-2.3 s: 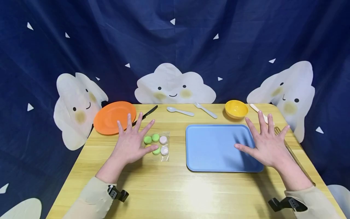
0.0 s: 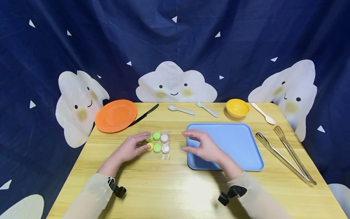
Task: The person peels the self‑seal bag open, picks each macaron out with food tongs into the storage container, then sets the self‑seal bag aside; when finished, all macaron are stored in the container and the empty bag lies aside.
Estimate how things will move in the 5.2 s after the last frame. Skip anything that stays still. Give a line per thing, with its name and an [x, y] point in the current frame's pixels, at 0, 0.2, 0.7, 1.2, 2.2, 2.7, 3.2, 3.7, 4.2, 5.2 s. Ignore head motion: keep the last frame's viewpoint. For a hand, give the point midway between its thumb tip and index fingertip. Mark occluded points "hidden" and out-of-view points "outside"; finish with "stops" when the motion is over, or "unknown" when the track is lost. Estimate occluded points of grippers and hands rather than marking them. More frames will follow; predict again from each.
right hand: [181, 143] [174, 149] [162, 157] [162, 159] [164, 155] [168, 150] [163, 151] [168, 150] [168, 146] [172, 143]

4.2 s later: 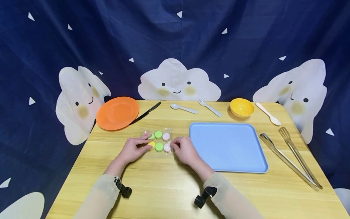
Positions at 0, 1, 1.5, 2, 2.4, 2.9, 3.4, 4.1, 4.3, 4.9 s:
right hand: [170, 146] [174, 143] [168, 138] [173, 137] [171, 135] [177, 134] [178, 141] [190, 141] [201, 142] [263, 143]

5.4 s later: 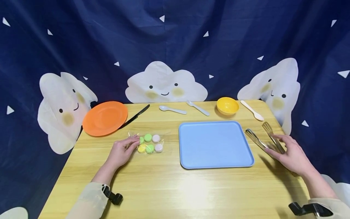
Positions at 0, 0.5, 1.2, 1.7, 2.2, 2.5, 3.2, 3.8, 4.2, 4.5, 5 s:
metal food tongs: [275, 148] [275, 150] [269, 140] [239, 138] [213, 141] [199, 142] [181, 140] [182, 142] [188, 141] [183, 142] [179, 142]
right hand: [269, 142] [272, 150] [267, 143] [237, 142] [213, 144] [198, 144] [180, 144] [183, 144] [188, 143] [184, 145] [180, 146]

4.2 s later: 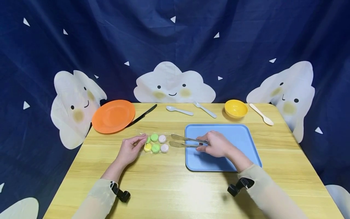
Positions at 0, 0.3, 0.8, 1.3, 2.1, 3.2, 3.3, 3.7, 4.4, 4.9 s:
metal food tongs: [194, 143] [189, 143] [185, 144] [188, 145] [185, 148] [199, 143] [204, 143] [229, 139] [258, 142] [251, 139]
pale pink macaron: [165, 148] [165, 148] [165, 148] [165, 148] [164, 149] [179, 143] [183, 142] [206, 134] [234, 133] [229, 132]
right hand: [195, 145] [190, 146] [186, 147] [189, 150] [186, 150] [202, 148] [207, 148] [230, 143] [260, 146] [253, 142]

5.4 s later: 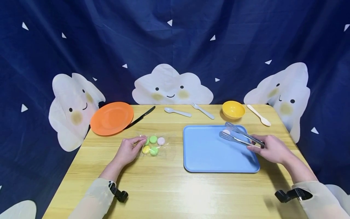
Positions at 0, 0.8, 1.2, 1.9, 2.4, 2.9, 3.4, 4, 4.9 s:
metal food tongs: [247, 139] [213, 145] [193, 147] [181, 144] [181, 142] [181, 143] [189, 143] [212, 139] [234, 140]
pale pink macaron: [161, 141] [161, 141] [161, 141] [161, 141] [161, 141] [161, 141] [169, 142] [191, 136] [214, 133]
right hand: [248, 142] [213, 148] [194, 150] [182, 146] [181, 144] [180, 144] [190, 145] [213, 143] [236, 142]

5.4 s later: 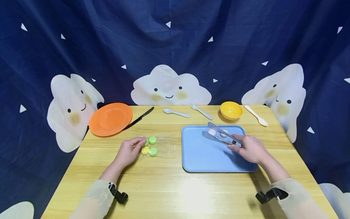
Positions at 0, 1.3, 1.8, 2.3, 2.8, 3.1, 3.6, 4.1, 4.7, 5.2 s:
metal food tongs: [228, 138] [183, 145] [174, 146] [174, 149] [184, 146] [196, 144] [213, 137] [216, 136] [212, 139] [200, 145]
green macaron: [153, 151] [153, 151] [153, 151] [154, 151] [164, 147] [175, 143] [192, 134] [196, 132] stops
right hand: [228, 141] [183, 147] [176, 148] [175, 151] [186, 148] [197, 146] [214, 139] [216, 138] [212, 142] [200, 147]

